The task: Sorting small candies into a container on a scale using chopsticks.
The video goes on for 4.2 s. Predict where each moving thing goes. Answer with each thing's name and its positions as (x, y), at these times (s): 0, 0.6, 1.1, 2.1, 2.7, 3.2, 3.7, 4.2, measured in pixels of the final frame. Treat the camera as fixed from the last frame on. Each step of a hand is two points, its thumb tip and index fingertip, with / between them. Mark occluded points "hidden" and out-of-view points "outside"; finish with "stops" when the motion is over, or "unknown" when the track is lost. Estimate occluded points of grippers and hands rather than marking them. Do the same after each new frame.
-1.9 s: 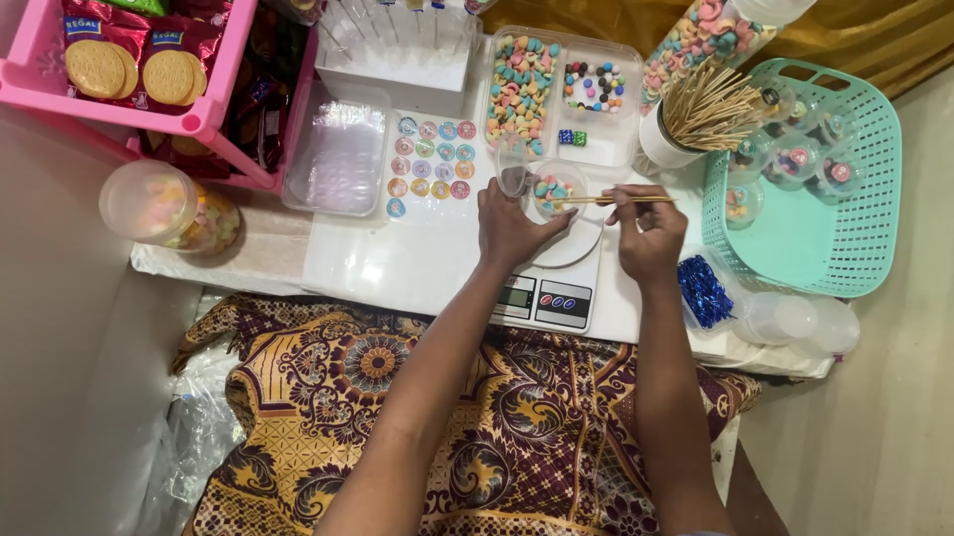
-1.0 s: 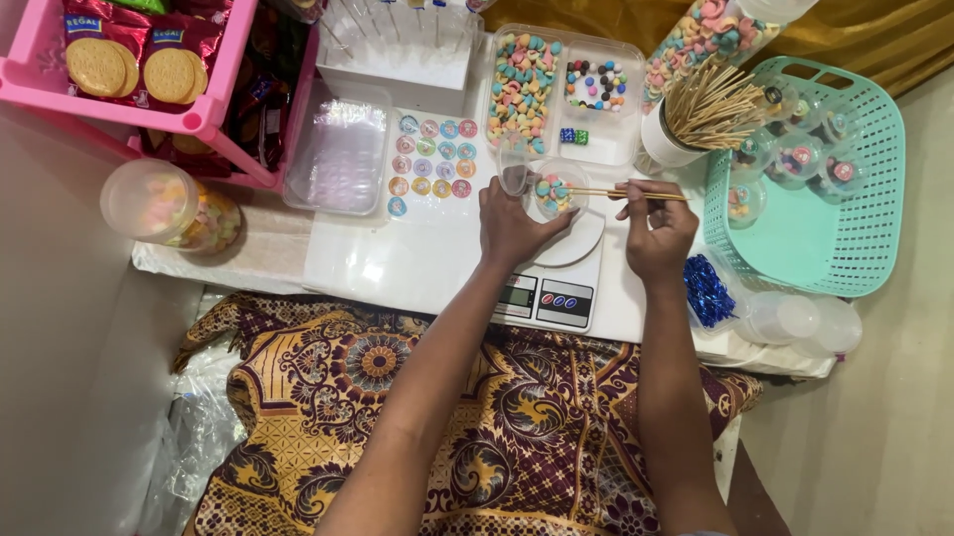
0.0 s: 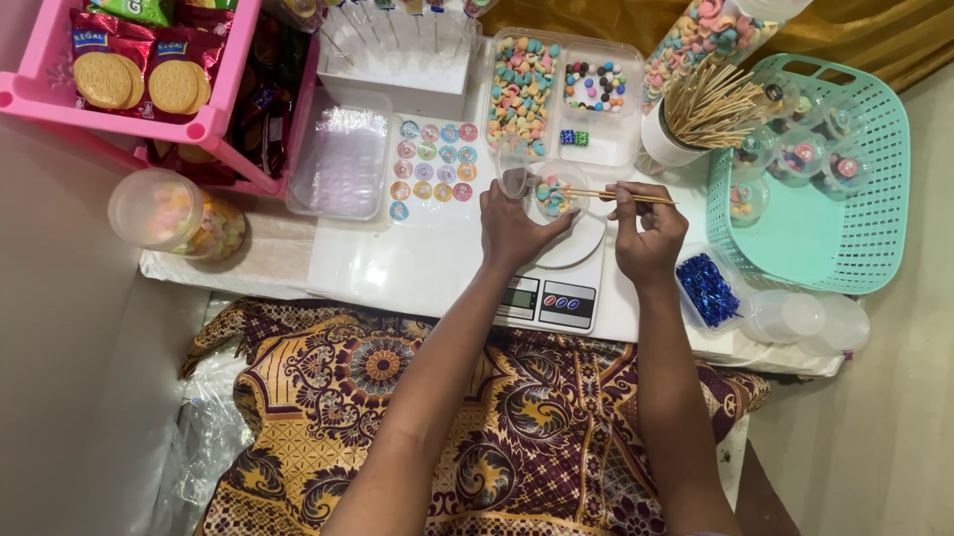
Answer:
pair of wooden chopsticks: (614, 195) (610, 198) (623, 190) (611, 158) (583, 113) (562, 115) stops
right hand: (621, 188)/(617, 185) (618, 191)/(614, 190) (636, 182)/(632, 177) (629, 141)/(626, 141) (584, 106)/(587, 98) (561, 111)/(560, 106) stops

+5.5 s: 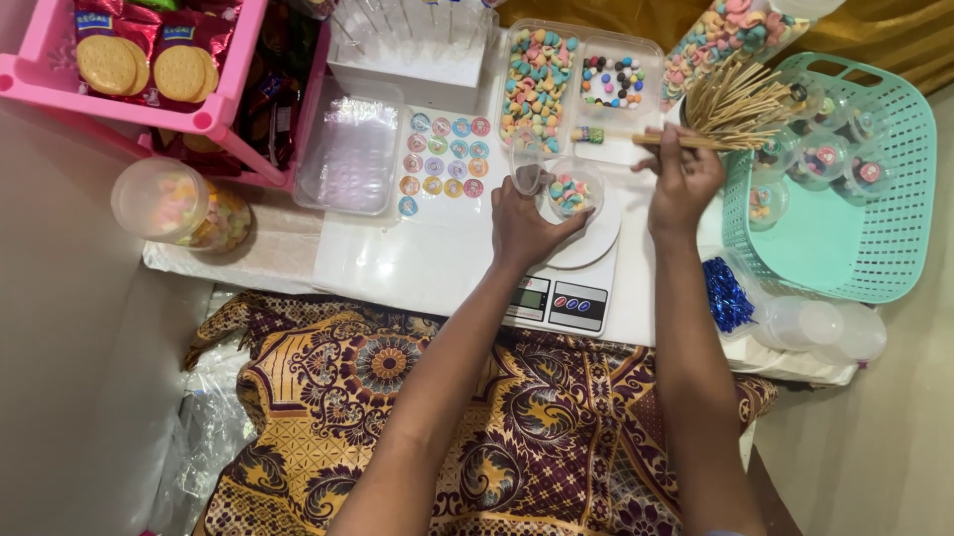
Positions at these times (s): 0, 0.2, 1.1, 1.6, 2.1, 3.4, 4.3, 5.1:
pair of wooden chopsticks: (656, 140) (654, 177) (591, 94) (579, 95) (574, 98) (638, 199) (643, 196) (589, 110)
right hand: (674, 130)/(671, 127) (676, 170)/(674, 169) (590, 88)/(589, 82) (578, 88)/(578, 82) (577, 92)/(574, 89) (652, 190)/(651, 187) (659, 190)/(657, 185) (585, 102)/(586, 98)

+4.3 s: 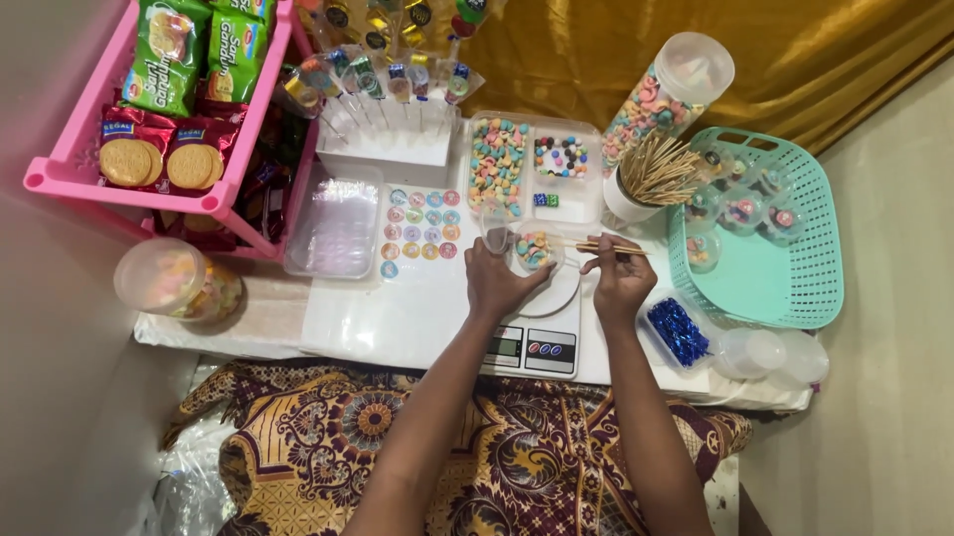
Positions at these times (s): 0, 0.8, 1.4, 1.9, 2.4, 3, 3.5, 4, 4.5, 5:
pair of wooden chopsticks: (593, 246) (542, 178) (545, 181) (559, 194) (542, 177) (588, 209) (581, 240) (587, 243) stops
right hand: (605, 239)/(604, 236) (537, 172)/(538, 169) (546, 170)/(546, 169) (570, 179)/(570, 177) (538, 169)/(538, 169) (609, 199)/(607, 199) (587, 233)/(587, 232) (590, 237)/(591, 235) stops

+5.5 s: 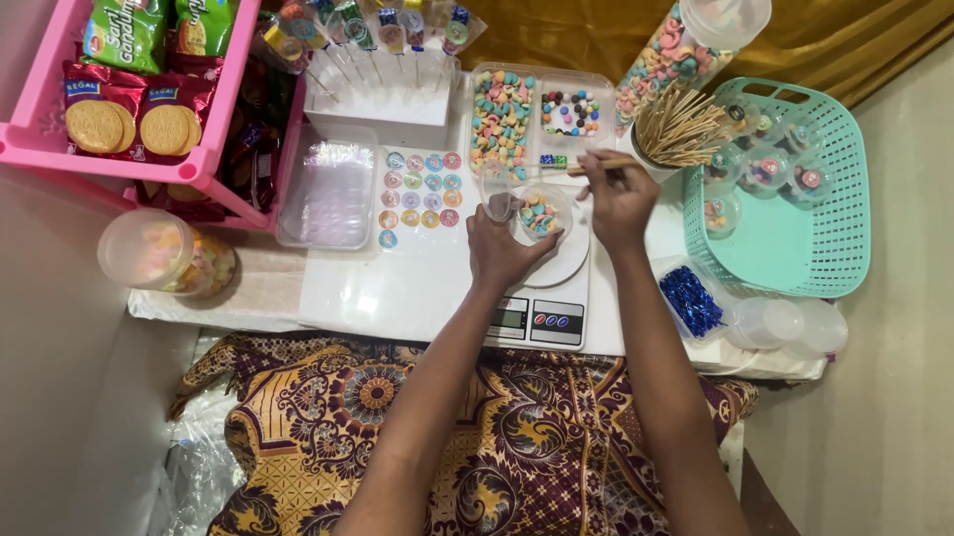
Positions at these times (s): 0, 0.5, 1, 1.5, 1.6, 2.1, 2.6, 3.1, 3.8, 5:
pair of wooden chopsticks: (581, 167) (544, 143) (545, 147) (549, 143) (550, 143) (546, 146) (549, 144) (544, 147) (587, 154) (593, 220)
right hand: (589, 155)/(590, 152) (545, 133)/(545, 130) (547, 138)/(547, 135) (550, 133)/(550, 130) (550, 133)/(550, 131) (545, 137)/(544, 135) (550, 131)/(550, 130) (541, 141)/(540, 140) (597, 140)/(598, 139) (593, 212)/(593, 213)

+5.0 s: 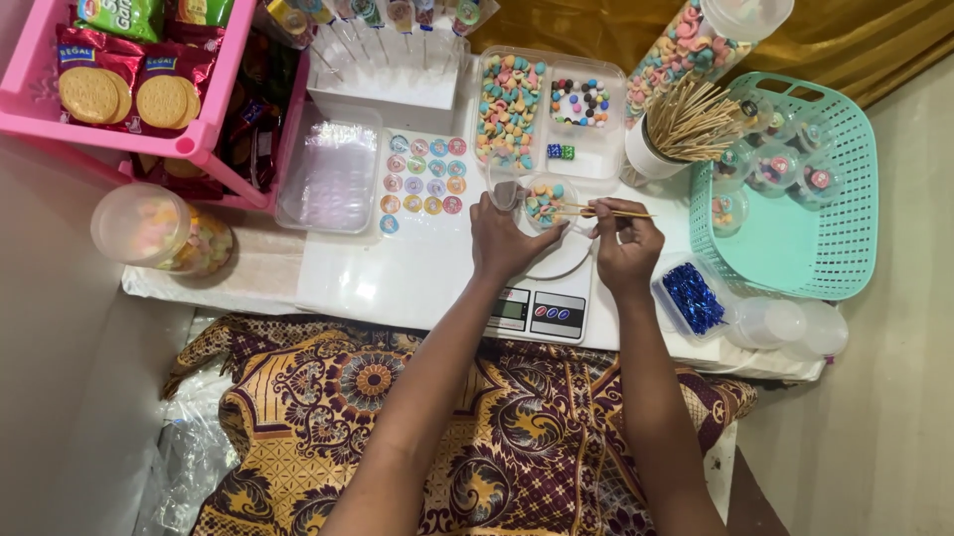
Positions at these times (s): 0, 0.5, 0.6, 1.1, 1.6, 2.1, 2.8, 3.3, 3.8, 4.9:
pair of wooden chopsticks: (599, 211) (599, 211) (603, 212) (614, 187) (596, 151) (620, 159) (550, 122) (547, 125) (592, 137) (572, 121)
right hand: (600, 204)/(600, 204) (605, 204)/(606, 206) (607, 206)/(608, 206) (628, 173)/(629, 176) (603, 125)/(604, 126) (634, 145)/(634, 146) (541, 120)/(543, 120) (538, 123)/(540, 124) (604, 126)/(601, 128) (568, 116)/(572, 112)

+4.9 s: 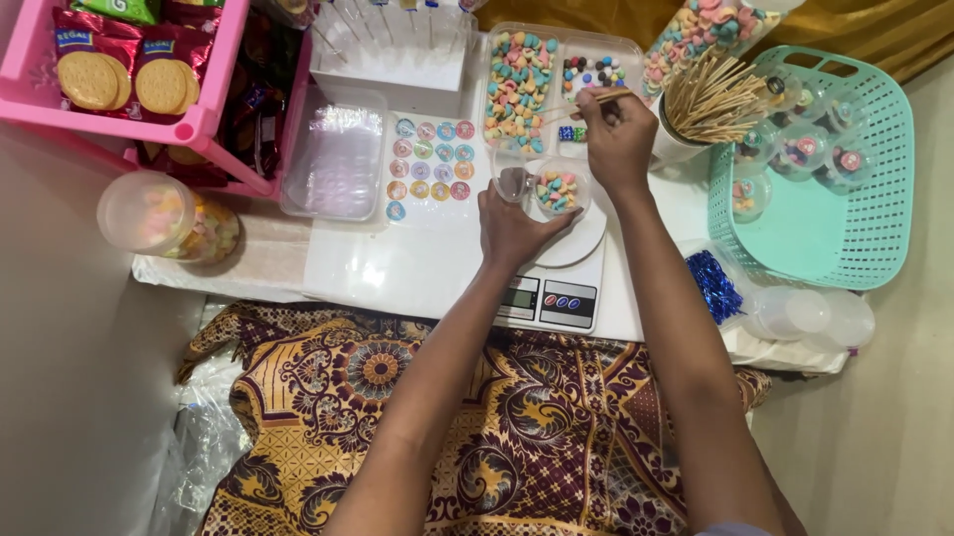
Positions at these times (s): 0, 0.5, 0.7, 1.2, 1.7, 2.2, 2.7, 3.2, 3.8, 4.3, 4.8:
pair of wooden chopsticks: (584, 103) (557, 86) (554, 85) (555, 86) (565, 80) (553, 87) (570, 82) (557, 84) (582, 84) (633, 182) (623, 197)
right hand: (580, 98)/(585, 93) (547, 82)/(549, 82) (546, 86)/(546, 84) (547, 83)/(547, 82) (551, 81)/(552, 78) (542, 85)/(542, 84) (562, 78)/(565, 76) (544, 81)/(545, 81) (577, 77)/(583, 77) (647, 171)/(648, 175) (632, 187)/(631, 192)

